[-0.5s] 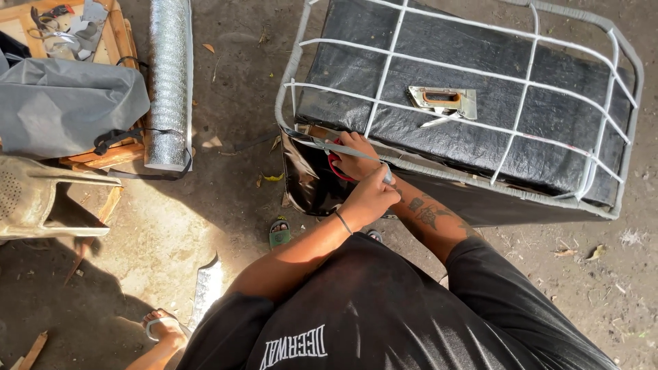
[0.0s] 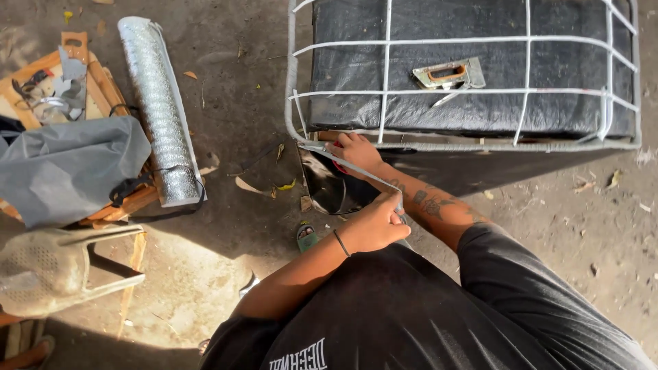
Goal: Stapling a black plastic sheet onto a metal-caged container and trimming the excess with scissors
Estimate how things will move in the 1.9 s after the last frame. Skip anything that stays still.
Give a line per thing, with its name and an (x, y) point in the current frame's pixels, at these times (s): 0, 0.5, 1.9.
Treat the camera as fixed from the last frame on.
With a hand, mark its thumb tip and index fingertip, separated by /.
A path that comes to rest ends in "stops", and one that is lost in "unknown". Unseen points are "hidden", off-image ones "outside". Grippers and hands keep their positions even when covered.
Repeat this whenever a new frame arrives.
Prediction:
red-handled scissors: (338, 164) (333, 163) (331, 153)
long gray plastic strip: (359, 170) (335, 166) (321, 187)
left hand: (401, 230)/(398, 212) (365, 228)/(364, 189) (337, 229)/(343, 226)

